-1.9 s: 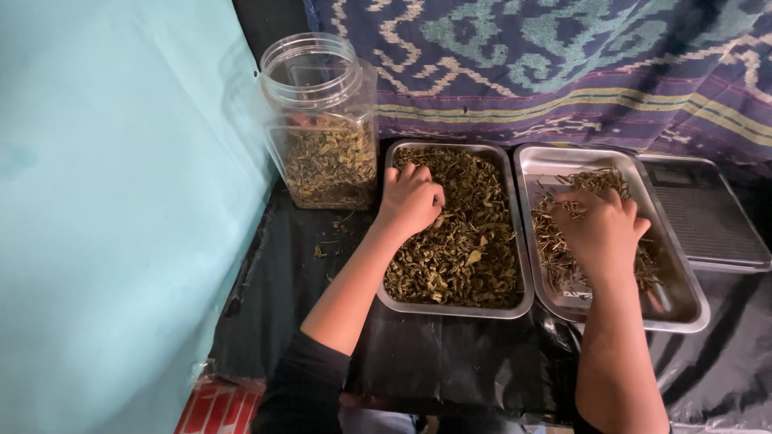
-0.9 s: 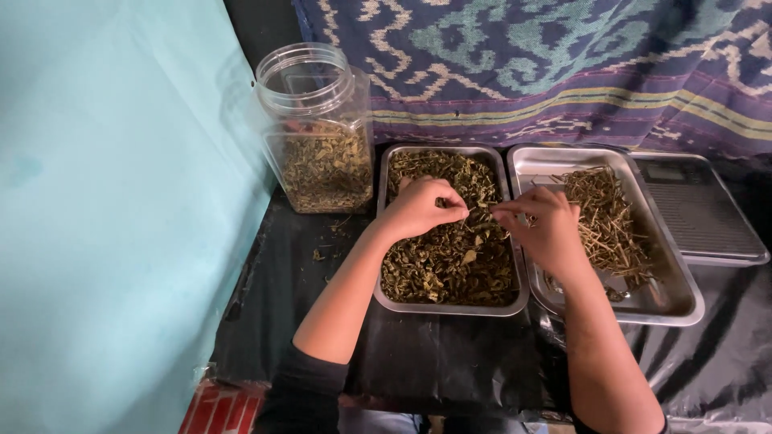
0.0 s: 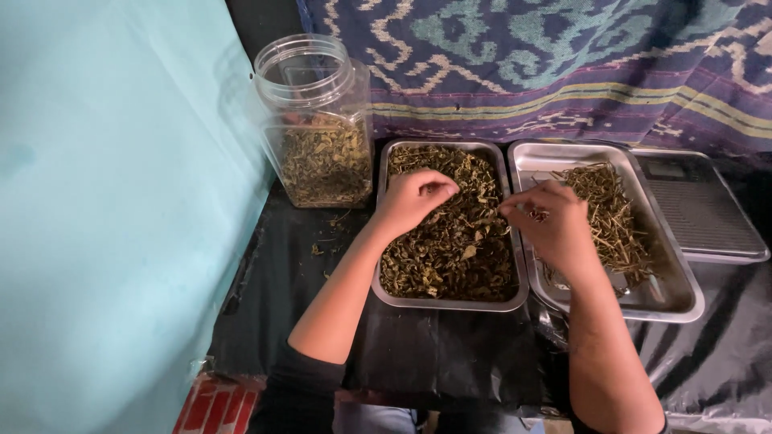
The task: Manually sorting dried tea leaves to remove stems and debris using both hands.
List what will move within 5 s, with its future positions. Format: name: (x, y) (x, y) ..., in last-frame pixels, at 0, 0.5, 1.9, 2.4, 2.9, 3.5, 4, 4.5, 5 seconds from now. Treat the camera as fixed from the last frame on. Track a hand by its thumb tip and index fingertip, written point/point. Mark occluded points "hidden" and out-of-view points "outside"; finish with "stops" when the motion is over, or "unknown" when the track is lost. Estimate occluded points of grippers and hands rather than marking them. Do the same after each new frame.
thin dried tea stem: hidden hidden hidden hidden hidden (435, 210) (474, 218) (556, 212) hidden
left hand: (456, 192)/(457, 191) (438, 201)/(434, 196) (412, 181)/(413, 165) (423, 201)/(423, 191) (431, 195)/(444, 192) (436, 213)/(437, 210) (462, 211)/(459, 208) (428, 193)/(431, 180) (442, 203)/(438, 199)
right hand: (502, 212)/(504, 206) (577, 204)/(574, 181) (574, 206)/(577, 192) (565, 204)/(564, 192) (556, 206)/(559, 191) (549, 206)/(551, 194) (500, 215)/(502, 207) (562, 213)/(558, 202) (545, 208)/(550, 192)

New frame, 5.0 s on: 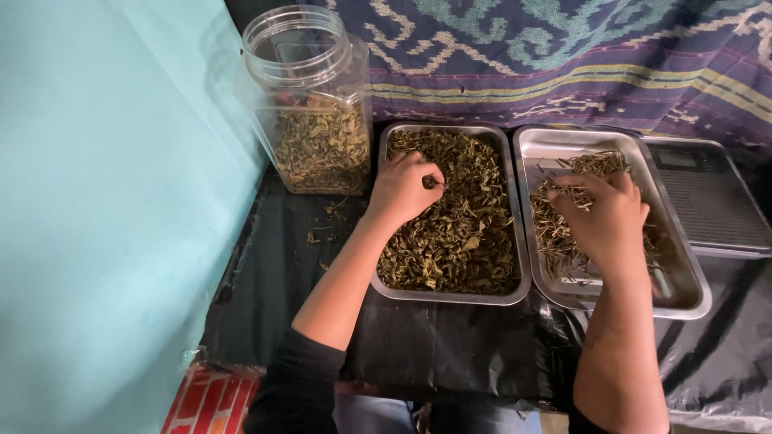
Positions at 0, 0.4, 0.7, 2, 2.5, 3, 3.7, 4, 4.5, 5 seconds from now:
thin dried tea stem: (442, 187) (473, 202) (482, 208) hidden hidden hidden hidden hidden hidden hidden
thin dried tea stem: hidden hidden hidden hidden hidden (460, 191) (482, 204) (505, 201) hidden hidden
left hand: (443, 189)/(440, 186) (466, 205)/(471, 197) (478, 212)/(478, 194) (429, 195)/(436, 187) (432, 198)/(434, 193) (458, 191)/(462, 187) (485, 210)/(484, 204) (483, 201)/(483, 200) (473, 201)/(471, 201) (471, 214)/(469, 214)
right hand: (551, 197)/(557, 180) (495, 202)/(494, 186) (487, 203)/(487, 200) (601, 196)/(598, 162) (592, 190)/(591, 163) (534, 196)/(534, 180) (487, 200)/(487, 195) (499, 197)/(502, 196) (505, 200)/(518, 175) (545, 195)/(551, 175)

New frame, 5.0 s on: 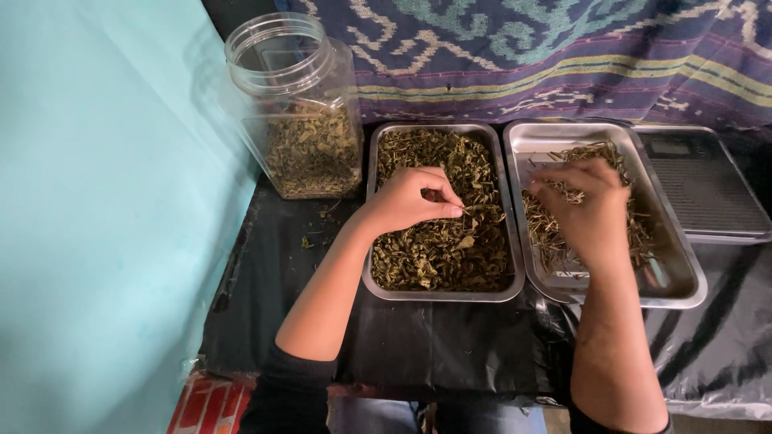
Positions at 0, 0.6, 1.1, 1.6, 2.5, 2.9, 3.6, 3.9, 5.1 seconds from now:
thin dried tea stem: hidden hidden hidden (465, 225) (455, 237) (455, 234) (495, 220) (524, 201) hidden
left hand: (460, 212)/(458, 212) (460, 218)/(472, 209) (456, 224)/(455, 218) (458, 224)/(455, 223) (442, 229)/(444, 235) (439, 230)/(435, 239) (451, 243)/(457, 241) (441, 243)/(439, 245) (441, 244)/(431, 244)
right hand: (533, 190)/(538, 170) (547, 190)/(549, 186) (558, 184)/(565, 168) (472, 224)/(478, 221) (460, 241)/(473, 230) (466, 236)/(476, 231) (498, 216)/(503, 216) (532, 197)/(527, 194) (476, 217)/(484, 216)

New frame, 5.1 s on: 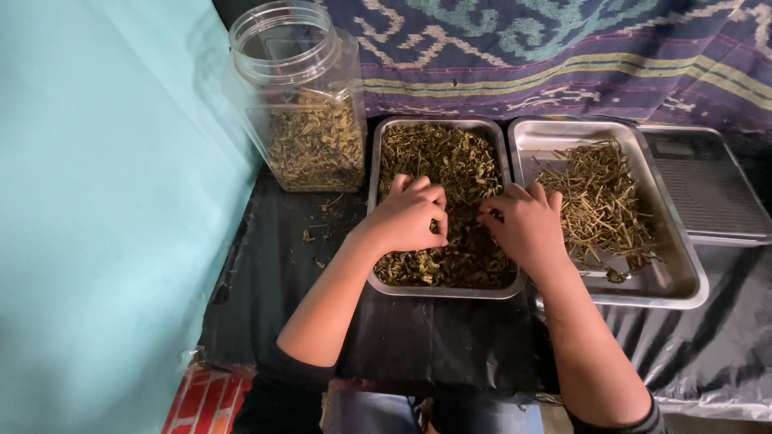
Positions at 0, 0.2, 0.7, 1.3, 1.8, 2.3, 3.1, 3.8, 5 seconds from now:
left hand: (445, 241)/(434, 240) (442, 220)/(432, 221) (450, 208)/(436, 205) (449, 203)/(441, 205) (451, 194)/(446, 205) (453, 225)/(449, 225) (455, 224)/(451, 221) (441, 217)/(443, 214) (431, 213)/(428, 218)
right hand: (480, 215)/(489, 213) (485, 215)/(483, 205) (475, 243)/(483, 227) (462, 239)/(471, 234) (479, 217)/(472, 219) (610, 198)/(582, 156) (469, 221)/(472, 215) (526, 202)/(520, 174) (487, 209)/(491, 203)

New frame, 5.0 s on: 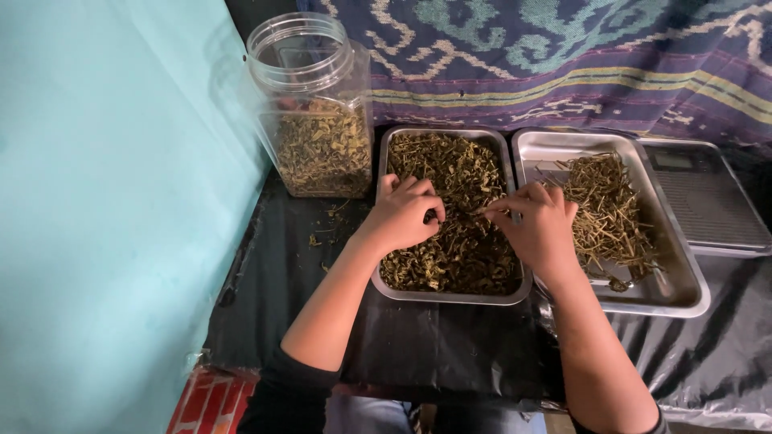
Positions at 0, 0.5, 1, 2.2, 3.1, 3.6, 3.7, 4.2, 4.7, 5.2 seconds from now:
thin dried tea stem: hidden hidden hidden hidden (472, 222) (490, 211) hidden hidden hidden hidden
left hand: (436, 220)/(433, 224) (440, 222)/(438, 222) (436, 220)/(431, 223) (442, 226)/(449, 220) (473, 227)/(465, 223) (461, 219)/(459, 218) (454, 224)/(456, 224) (443, 258)/(451, 245) (437, 213)/(433, 214) (433, 205)/(428, 205)
right hand: (491, 216)/(495, 210) (593, 213)/(573, 206) (458, 248)/(456, 240) (550, 201)/(556, 197) (477, 221)/(478, 216) (499, 211)/(500, 207) (496, 225)/(490, 213) (482, 218)/(487, 213) (486, 222)/(479, 211) (460, 238)/(466, 228)

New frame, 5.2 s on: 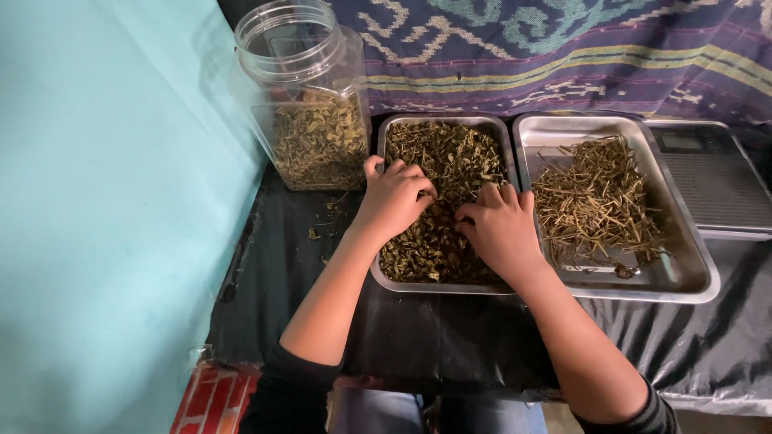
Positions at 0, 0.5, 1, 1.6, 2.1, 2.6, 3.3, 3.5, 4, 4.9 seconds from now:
left hand: (431, 196)/(426, 196) (434, 198)/(430, 197) (435, 198)/(430, 201) (427, 195)/(430, 197) (427, 196)/(430, 199) (407, 173)/(418, 162) (416, 171)/(425, 168) (425, 142)/(428, 139) (418, 143)/(418, 143) (471, 205)/(469, 199)
right hand: (460, 229)/(466, 219) (483, 205)/(486, 202) (488, 203)/(484, 200) (444, 262)/(446, 246) (471, 214)/(468, 216) (448, 241)/(451, 227) (472, 218)/(476, 214) (471, 214)/(477, 211) (476, 211)/(478, 207) (478, 203)/(476, 201)

